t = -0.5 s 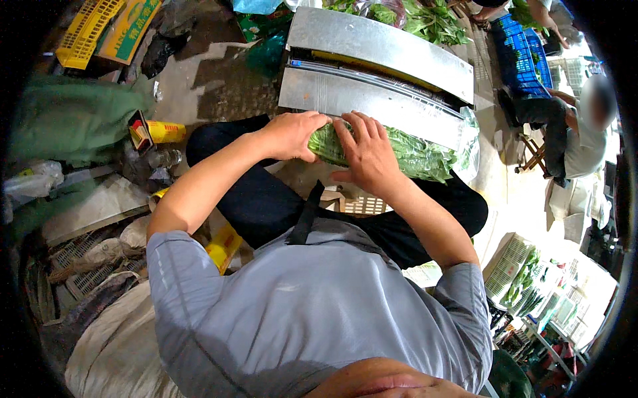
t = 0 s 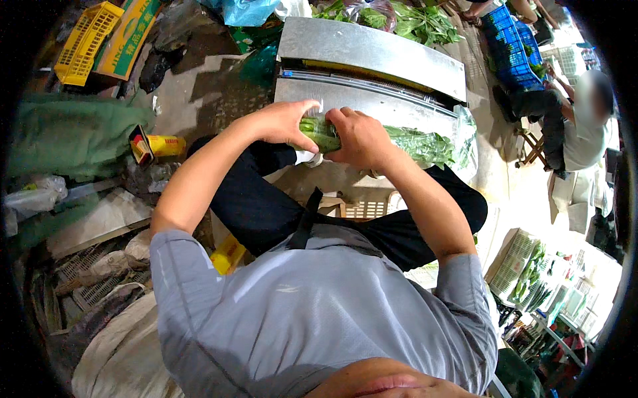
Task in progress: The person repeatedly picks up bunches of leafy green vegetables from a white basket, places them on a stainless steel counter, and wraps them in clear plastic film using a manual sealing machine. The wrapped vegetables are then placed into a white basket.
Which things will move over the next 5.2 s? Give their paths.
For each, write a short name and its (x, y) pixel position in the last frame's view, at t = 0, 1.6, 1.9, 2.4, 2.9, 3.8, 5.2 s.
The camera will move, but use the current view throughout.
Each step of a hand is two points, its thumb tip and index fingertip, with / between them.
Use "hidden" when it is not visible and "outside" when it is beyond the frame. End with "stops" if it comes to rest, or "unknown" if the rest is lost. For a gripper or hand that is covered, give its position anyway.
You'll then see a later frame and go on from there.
film-wrapped bunch of leafy greens: (377, 142) (364, 123) (365, 122) (377, 113) (384, 100) (373, 125) (402, 106)
blue sliding film cutter: (287, 73) (293, 68) (372, 84) (460, 112) (455, 115) stops
left hand: (313, 153)/(315, 111) (319, 141)/(323, 107) (317, 141)/(322, 108) (328, 131)/(329, 84) (329, 119)/(333, 75) (324, 149)/(336, 102) (356, 136)/(371, 142)
right hand: (332, 155)/(333, 120) (306, 75)/(302, 75) (382, 86)/(381, 87) (464, 109)/(464, 110) (400, 162)/(402, 145) (404, 130)/(407, 95) (411, 128)/(468, 98)

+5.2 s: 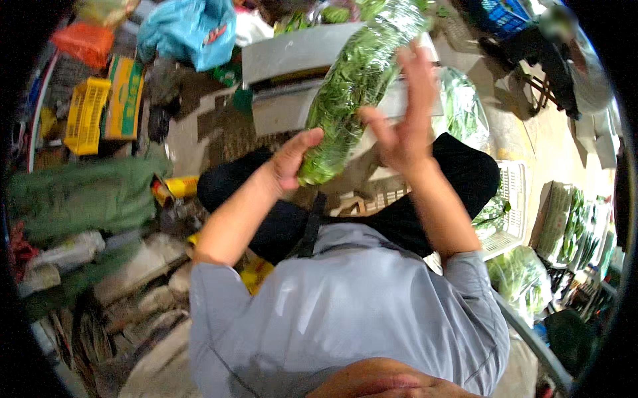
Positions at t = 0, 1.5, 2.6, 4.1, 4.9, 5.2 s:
film-wrapped bunch of leafy greens: (356, 88) (502, 190) (472, 209) stops
left hand: (318, 132)/(343, 132) (401, 112)/(393, 80) (345, 106)/(347, 101) (273, 78)/(283, 83) (294, 144)/(296, 146) (312, 164)/(311, 165)
right hand: (359, 105)/(402, 52) (496, 207)/(495, 200) (474, 185)/(477, 186) (413, 64)/(404, 71) (427, 149)/(429, 138) (466, 128)/(465, 129)

